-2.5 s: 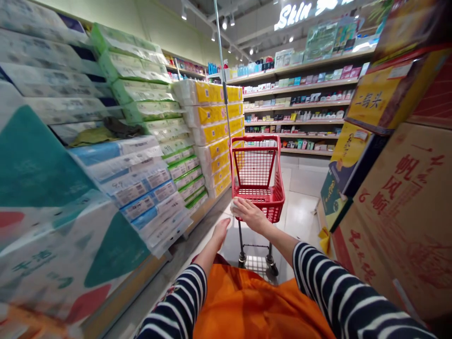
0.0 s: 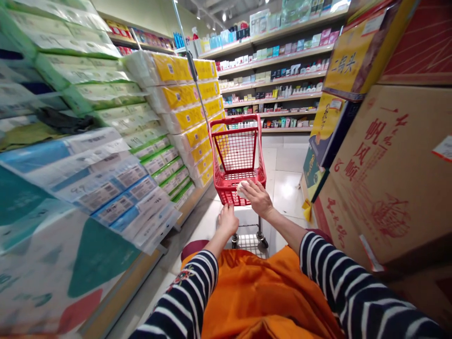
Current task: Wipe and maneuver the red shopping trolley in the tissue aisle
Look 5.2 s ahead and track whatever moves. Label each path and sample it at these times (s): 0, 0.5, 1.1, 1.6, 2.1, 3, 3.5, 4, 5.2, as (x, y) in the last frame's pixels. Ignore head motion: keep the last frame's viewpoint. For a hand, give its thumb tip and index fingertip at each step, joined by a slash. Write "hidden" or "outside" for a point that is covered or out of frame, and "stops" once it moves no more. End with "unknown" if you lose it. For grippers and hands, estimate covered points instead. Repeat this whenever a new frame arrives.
small white wiping cloth: (242, 189) (251, 192) (261, 189) (258, 201) (247, 208) (219, 200) (220, 201) hidden hidden
left hand: (234, 220)/(235, 205) (236, 218)/(238, 198) (240, 217)/(242, 198) (240, 219)/(242, 201) (232, 217)/(233, 198) (222, 208)/(218, 195) (229, 207)/(227, 204) (218, 217)/(219, 206) (230, 214)/(232, 197)
right hand: (248, 197)/(239, 192) (258, 200)/(250, 193) (267, 195)/(260, 186) (262, 205)/(256, 198) (249, 208)/(243, 204) (230, 204)/(220, 198) (230, 209)/(219, 202) (232, 209)/(223, 205) (247, 208)/(239, 202)

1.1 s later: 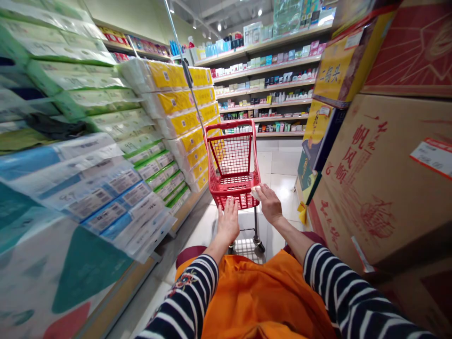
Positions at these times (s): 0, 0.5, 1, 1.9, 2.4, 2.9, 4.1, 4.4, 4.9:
small white wiping cloth: (255, 193) (252, 205) (242, 212) (214, 205) (215, 206) hidden hidden (239, 194) (252, 185)
left hand: (234, 221)/(237, 202) (235, 223)/(237, 205) (227, 222)/(228, 203) (217, 212)/(213, 200) (224, 211)/(222, 208) (213, 222)/(214, 211) (225, 219)/(227, 201) (228, 218)/(230, 199) (228, 215)/(231, 197)
right hand: (261, 199)/(254, 189) (257, 208)/(250, 202) (244, 212)/(238, 208) (224, 209)/(214, 202) (224, 214)/(213, 207) (227, 213)/(218, 210) (242, 212)/(234, 206) (247, 202)/(238, 194) (259, 194)/(252, 184)

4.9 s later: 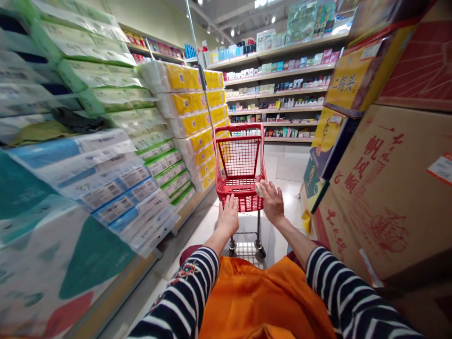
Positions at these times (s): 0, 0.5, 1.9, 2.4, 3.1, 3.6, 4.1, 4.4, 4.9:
red shopping trolley: (240, 177) (239, 175) (249, 187) (239, 184) (230, 184) stops
small white wiping cloth: (259, 188) (260, 184) hidden (278, 192) (269, 192) (275, 188) (281, 189) (265, 188) (265, 186)
left hand: (234, 216)/(237, 199) (228, 208)/(230, 192) (258, 227)/(257, 214) (253, 205)/(253, 195) (259, 196)/(258, 193) (249, 200)/(250, 184) (240, 200)/(241, 183) (230, 200)/(231, 183) (231, 203)/(235, 186)

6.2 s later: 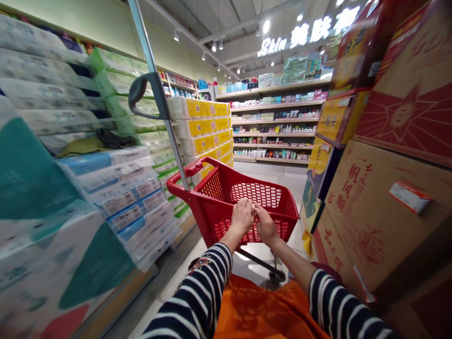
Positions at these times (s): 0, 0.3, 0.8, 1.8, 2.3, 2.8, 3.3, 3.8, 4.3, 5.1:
red shopping trolley: (237, 204) (237, 205) (234, 205) (232, 206) (224, 208) (212, 210) (214, 205) (219, 205) (221, 204) (225, 203)
small white wiping cloth: (253, 209) (248, 210) (215, 197) (233, 204) (263, 212) (250, 214) (250, 208) (270, 210) (253, 207) (222, 204)
left hand: (253, 211)/(251, 201) (243, 211)/(247, 203) (213, 204)/(218, 195) (229, 209)/(236, 200) (264, 223)/(265, 208) (243, 218)/(251, 209) (244, 211)/(253, 204) (268, 217)/(273, 212) (250, 215)/(255, 210) (217, 208)/(224, 200)
right hand: (260, 219)/(253, 205) (265, 225)/(261, 209) (262, 223)/(259, 207) (277, 228)/(278, 210) (274, 227)/(271, 210) (274, 228)/(269, 212) (275, 223)/(272, 208) (282, 225)/(276, 206) (265, 218)/(260, 203) (261, 220)/(255, 205)

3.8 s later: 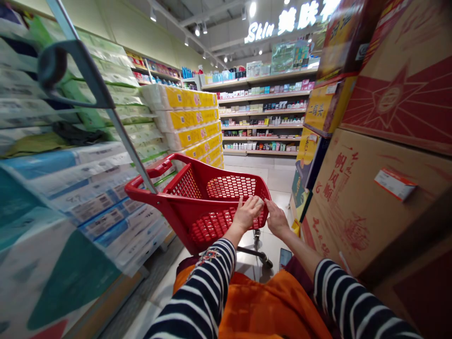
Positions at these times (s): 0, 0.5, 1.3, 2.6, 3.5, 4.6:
small white wiping cloth: (259, 203) (242, 201) (209, 201) (218, 196) (219, 199) (245, 203)
left hand: (257, 211)/(262, 206) (240, 210)/(244, 205) (204, 206)/(211, 196) (215, 201)/(216, 191) (217, 209)/(214, 193) (219, 212)/(214, 195)
right hand: (272, 218)/(265, 199) (254, 212)/(249, 197) (251, 214)/(244, 199) (253, 215)/(249, 199) (218, 207)/(217, 194) (248, 202)/(246, 193)

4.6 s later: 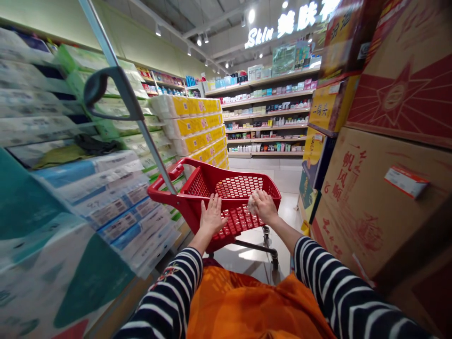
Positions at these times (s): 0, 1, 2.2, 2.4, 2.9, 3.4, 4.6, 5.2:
small white wiping cloth: (252, 204) (260, 193) (219, 195) (211, 195) (251, 198) (259, 198) (228, 195) (230, 189)
left hand: (227, 214)/(221, 198) (231, 212)/(223, 194) (187, 215)/(183, 196) (199, 213)/(198, 194) (202, 211)/(203, 193) (210, 212)/(211, 194) (231, 198)/(235, 195) (209, 203)/(210, 201)
right hand: (255, 203)/(253, 195) (257, 193)/(256, 188) unknown

